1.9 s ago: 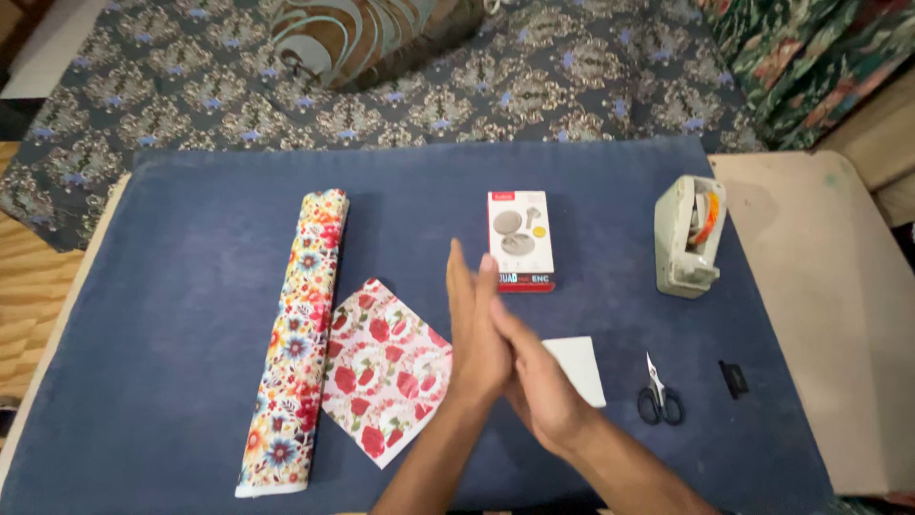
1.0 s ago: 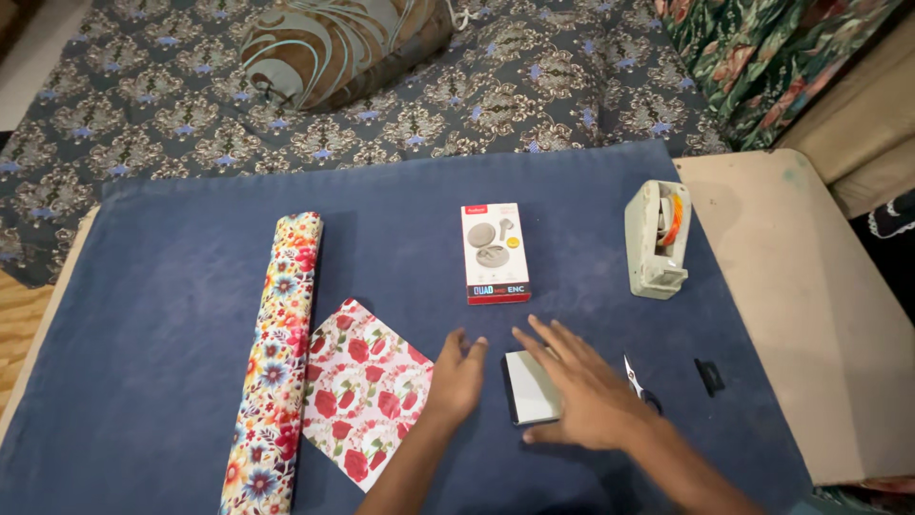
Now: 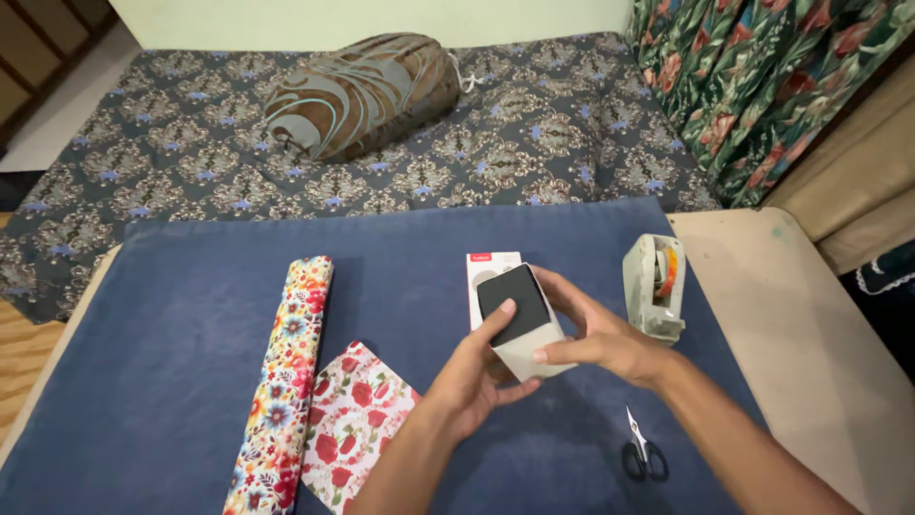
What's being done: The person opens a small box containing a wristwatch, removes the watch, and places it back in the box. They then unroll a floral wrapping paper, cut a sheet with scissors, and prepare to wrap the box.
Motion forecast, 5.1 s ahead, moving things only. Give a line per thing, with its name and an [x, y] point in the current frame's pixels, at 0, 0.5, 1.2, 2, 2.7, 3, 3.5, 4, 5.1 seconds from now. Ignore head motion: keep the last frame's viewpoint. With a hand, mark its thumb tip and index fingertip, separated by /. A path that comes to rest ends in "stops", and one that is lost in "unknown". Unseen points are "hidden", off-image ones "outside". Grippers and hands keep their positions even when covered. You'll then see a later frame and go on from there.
white cardboard box sleeve: [533, 340] [497, 293] [483, 303] [490, 313] [588, 291] [565, 356] [553, 367] stops
black hinged watch box: [512, 303] [486, 326] [465, 326] [471, 321] [458, 291] [457, 282] [465, 275] [482, 271] [498, 273]
left hand: [506, 305]/[525, 319] [454, 292]/[502, 272] [406, 287]/[489, 278] [453, 267]/[501, 265] [419, 267]/[445, 272] [405, 261]/[451, 265] [414, 251]/[448, 255] [503, 273]/[448, 233] [413, 250]/[485, 249]
right hand: [540, 359]/[525, 273] [510, 348]/[529, 273] [498, 351]/[531, 278] [526, 291]/[556, 273] [631, 283]/[622, 289] [588, 347]/[585, 362] [546, 336]/[577, 294] [528, 279]/[489, 280] [526, 228]/[516, 219]

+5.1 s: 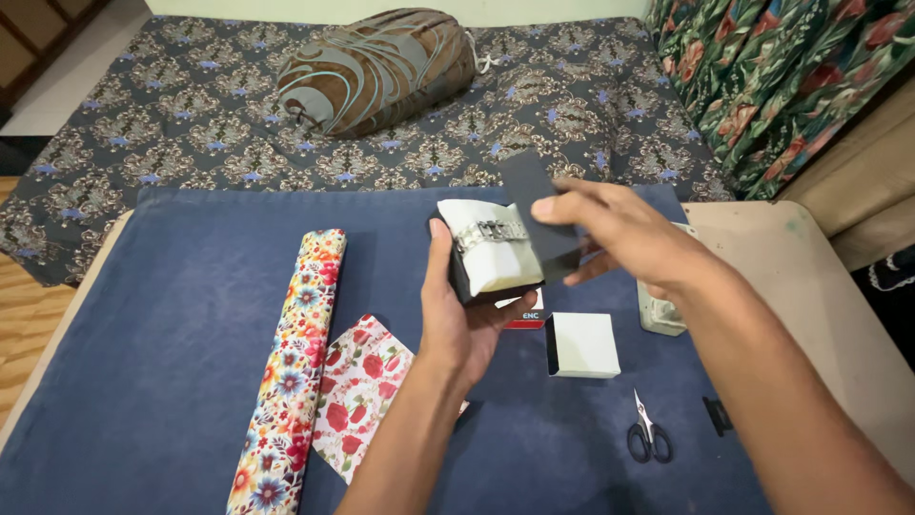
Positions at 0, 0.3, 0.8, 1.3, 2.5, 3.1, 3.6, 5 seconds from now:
black hinged watch box: [515, 250] [533, 239] [494, 245] [450, 252] [468, 285] [470, 296] [474, 288] [480, 250]
silver metal wristwatch: [489, 232] [470, 232] [477, 229] [490, 248] [517, 229] [558, 207] [565, 221] [543, 239]
small white watch cushion: [493, 255] [477, 256] [475, 248] [517, 259] [550, 221] [575, 227] [560, 249] [535, 264]
left hand: [429, 224]/[502, 227] [411, 232]/[491, 219] [433, 216]/[474, 215] [435, 188]/[476, 223] [397, 218]/[439, 252] [390, 229]/[438, 264] [386, 219]/[458, 251] [463, 185]/[476, 214]
right hand: [548, 204]/[534, 197] [610, 162]/[552, 194] [517, 248]/[537, 191] [522, 256]/[510, 244] [538, 257]/[554, 176] [578, 232]/[583, 204] [574, 242]/[546, 225] [556, 265]/[538, 251]

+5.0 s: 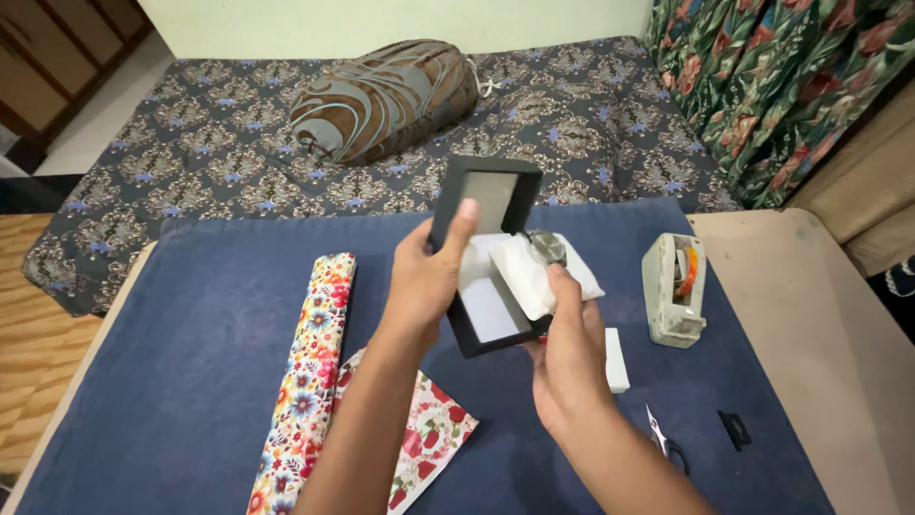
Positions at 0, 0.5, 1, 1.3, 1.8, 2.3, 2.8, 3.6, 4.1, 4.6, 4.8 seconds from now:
black hinged watch box: [486, 260] [450, 229] [458, 233] [448, 234] [430, 225] [426, 221] [455, 222] [472, 349] [443, 343] [461, 381] [461, 381]
silver metal wristwatch: [548, 249] [497, 243] [480, 258] [473, 255] [457, 241] [452, 242] [476, 257] [514, 353] [516, 345] [527, 232] [585, 225]
small white watch cushion: [540, 273] [518, 257] [504, 276] [492, 273] [474, 264] [468, 266] [479, 284] [497, 376] [491, 366] [489, 255] [482, 242]
left hand: [468, 199]/[481, 226] [411, 202]/[452, 215] [419, 192]/[471, 217] [403, 195]/[453, 214] [373, 192]/[431, 207] [377, 185]/[426, 205] [422, 184]/[443, 228] [472, 335]/[457, 350] [460, 346]/[401, 332] [487, 251]/[473, 211] [467, 236]/[451, 195]
right hand: [560, 273]/[543, 260] [504, 271]/[543, 246] [493, 286]/[519, 254] [489, 280]/[514, 248] [510, 283]/[526, 264] [507, 280]/[524, 261] [490, 290]/[513, 262] [513, 375]/[521, 377] [517, 367]/[520, 371] [535, 273]/[524, 251] [573, 256]/[568, 215]

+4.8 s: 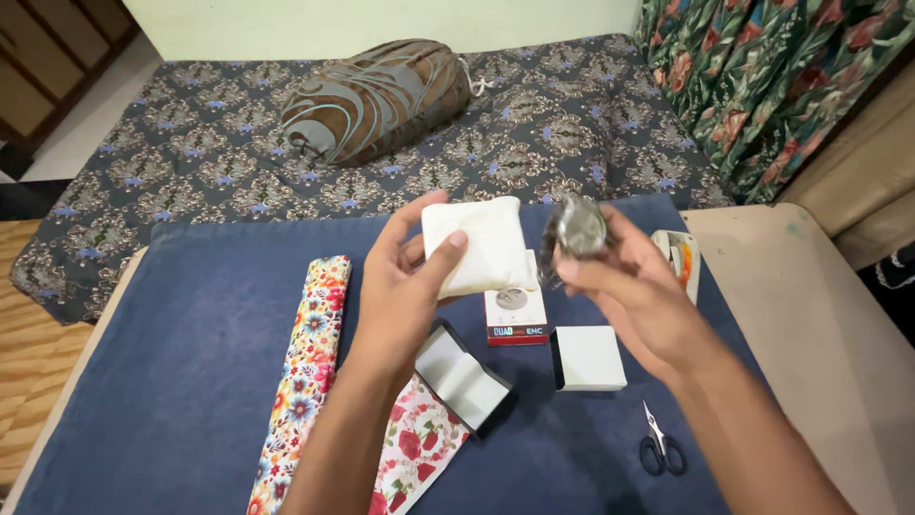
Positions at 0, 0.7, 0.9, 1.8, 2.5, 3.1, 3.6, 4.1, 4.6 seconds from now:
silver metal wristwatch: [579, 229] [502, 227] [486, 243] [446, 269] [424, 279] [516, 233] [529, 238] [527, 265] [544, 246]
small white watch cushion: [476, 246] [443, 286] [434, 289] [407, 293] [401, 273] [435, 256] [457, 256] [468, 281] [492, 275]
left hand: [461, 240]/[445, 199] [435, 275]/[424, 244] [433, 278]/[422, 245] [414, 283]/[405, 251] [415, 281]/[410, 244] [420, 251]/[414, 225] [435, 236]/[429, 200] [462, 261]/[469, 225] [471, 248]/[470, 212]
right hand: [567, 261]/[562, 219] [508, 279]/[485, 205] [489, 288]/[470, 219] [465, 297]/[428, 253] [439, 328]/[420, 259] [544, 271]/[515, 202] [532, 283]/[524, 229] [529, 295]/[529, 250] [563, 271]/[549, 232]

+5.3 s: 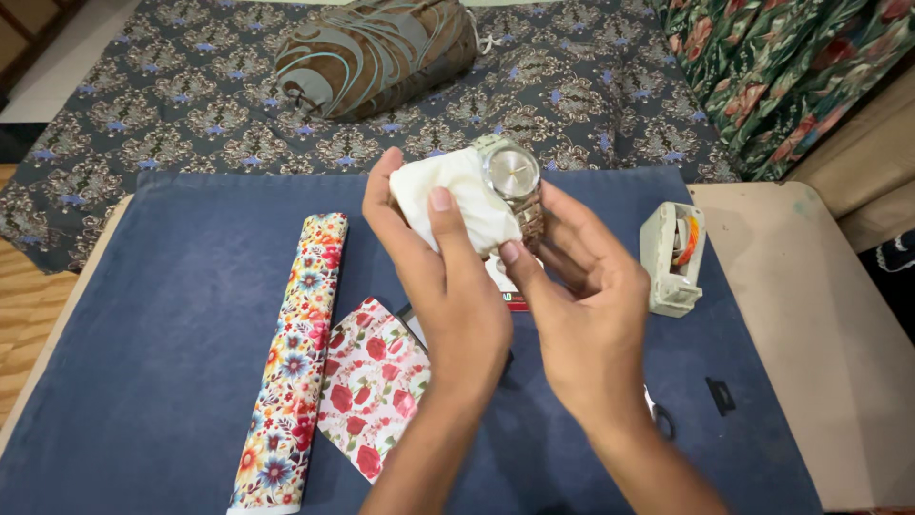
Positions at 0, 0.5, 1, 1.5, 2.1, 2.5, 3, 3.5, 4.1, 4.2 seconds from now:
black hinged watch box: [416, 325] [416, 325] [416, 325] [416, 325] [416, 325] [464, 320] [472, 321] [488, 326] [498, 338] [501, 341]
silver metal wristwatch: [510, 173] [520, 179] [492, 218] [459, 290] [472, 319] [483, 345] [485, 352] [492, 355] [503, 361] [503, 361]
small white watch cushion: [457, 203] [489, 204] [470, 243] [472, 304] [469, 327] [478, 357] [479, 365] [483, 367] [498, 376] [498, 376]
left hand: [432, 199]/[399, 156] [456, 192]/[448, 148] [491, 240]/[444, 206] [463, 293]/[441, 279] [438, 316]/[456, 316] [428, 347]/[400, 333] [435, 316]/[437, 308] [455, 323]/[454, 310] [471, 337]/[460, 316] [480, 343]/[468, 315]
right hand: [507, 247]/[529, 179] [534, 235]/[536, 206] [516, 256]/[508, 207] [466, 354]/[491, 260] [465, 353]/[480, 313] [477, 376]/[492, 341] [478, 377]/[504, 325] [482, 367]/[493, 342] [524, 416]/[527, 378] [525, 420]/[528, 380]

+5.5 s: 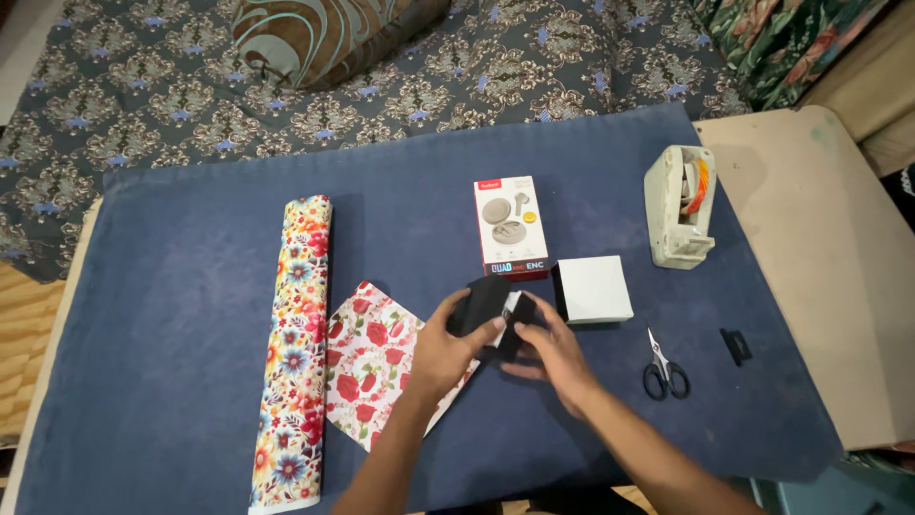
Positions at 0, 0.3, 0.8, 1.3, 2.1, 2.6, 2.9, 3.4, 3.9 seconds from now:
black hinged watch box: [493, 316] [497, 308] [499, 306] [503, 298] [491, 314] [475, 348] [475, 348] [475, 348] hidden
roll of multicolored floral wrapping paper: [295, 352] [295, 352] [295, 352] [295, 352] [295, 352] [295, 352] [285, 349] [357, 287] [449, 293]
left hand: [500, 324]/[467, 296] [505, 317]/[474, 286] [498, 315]/[478, 281] [517, 322]/[482, 267] [505, 351]/[467, 281] [358, 327]/[276, 299] [302, 357]/[250, 337] [369, 279]/[351, 250] [353, 266]/[358, 253]
right hand: [520, 328]/[521, 297] [514, 313]/[518, 290] [511, 309]/[511, 283] [547, 277]/[500, 279] [529, 316]/[521, 306] [532, 336]/[529, 311] [485, 336]/[474, 322] [430, 263]/[423, 260] [475, 248]/[453, 241]

